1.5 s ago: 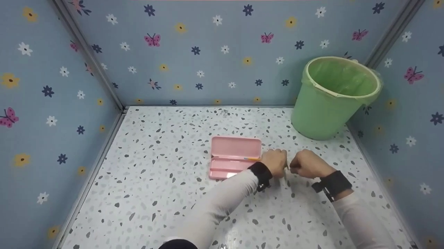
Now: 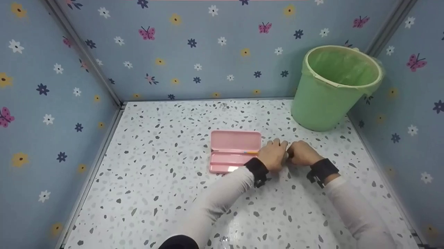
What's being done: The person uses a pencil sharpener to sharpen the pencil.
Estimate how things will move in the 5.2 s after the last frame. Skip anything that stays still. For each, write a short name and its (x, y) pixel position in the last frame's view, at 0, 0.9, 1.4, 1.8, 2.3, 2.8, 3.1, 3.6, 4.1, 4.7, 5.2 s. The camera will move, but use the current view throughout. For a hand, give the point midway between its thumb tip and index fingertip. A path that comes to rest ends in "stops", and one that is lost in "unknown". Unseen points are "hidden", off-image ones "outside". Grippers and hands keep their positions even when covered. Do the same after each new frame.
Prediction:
yellow pencil: (254, 153) (259, 153) (259, 153) (259, 152) (259, 153) (258, 153) (258, 153) (251, 152) (239, 142) (242, 139) (238, 150)
green pencil sharpener: (286, 154) (269, 154) (269, 153) (269, 153) (269, 153) (269, 153) (269, 154) (269, 153) (268, 154) (269, 154) (272, 154)
left hand: (278, 150) (254, 153) (255, 151) (254, 152) (253, 153) (251, 154) (250, 154) (239, 153) (233, 143) (235, 142) (230, 151)
right hand: (284, 157) (261, 155) (261, 153) (260, 153) (260, 153) (260, 153) (260, 153) (260, 153) (260, 153) (260, 154) (263, 152)

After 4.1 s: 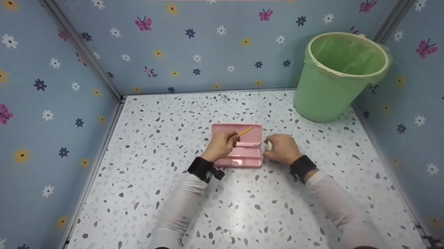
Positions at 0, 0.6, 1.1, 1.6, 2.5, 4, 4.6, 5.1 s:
yellow pencil: (240, 134) (242, 132) (239, 143) (239, 149) (237, 153) hidden (236, 153) (236, 153)
green pencil sharpener: (270, 146) (271, 146) (274, 146) (275, 146) (275, 146) (254, 133) (253, 129) (251, 128)
left hand: (234, 136) (236, 135) (231, 143) (229, 149) (227, 149) (250, 133) stops
right hand: (261, 146) (261, 146) (265, 144) (265, 144) (267, 145) (252, 131) (250, 137) (249, 136)

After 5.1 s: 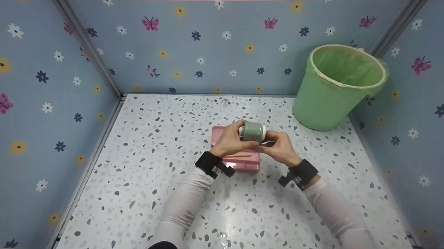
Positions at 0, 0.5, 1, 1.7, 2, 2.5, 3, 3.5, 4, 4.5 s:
green pencil sharpener: (253, 132) (246, 130) (241, 130) (241, 134) (241, 135) (241, 135) (242, 136) stops
clear shavings drawer: hidden (265, 137) (275, 125) (322, 80) (341, 64) (343, 66) (340, 68) (334, 66) (336, 67) (339, 68)
left hand: (251, 134) (246, 130) (239, 130) (239, 134) (239, 135) (239, 135) (240, 135) (242, 136) stops
right hand: (250, 139) (255, 136) (273, 123) (318, 76) (335, 62) (342, 62) (338, 62) (328, 65) (325, 65) (339, 62)

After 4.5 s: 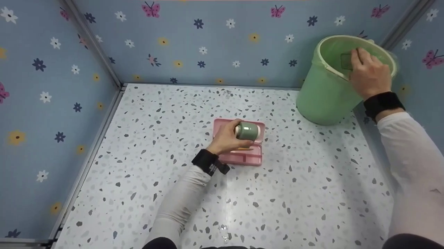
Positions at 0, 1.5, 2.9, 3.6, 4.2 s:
green pencil sharpener: (247, 131) (248, 125) (273, 136) (287, 145) (285, 146)
clear shavings drawer: (348, 61) (279, 127) (280, 145) (282, 150) (283, 154)
left hand: (245, 132) (247, 124) (270, 136) (279, 144) (276, 133)
right hand: (348, 55) (278, 123) (269, 140) (282, 147) (281, 140)

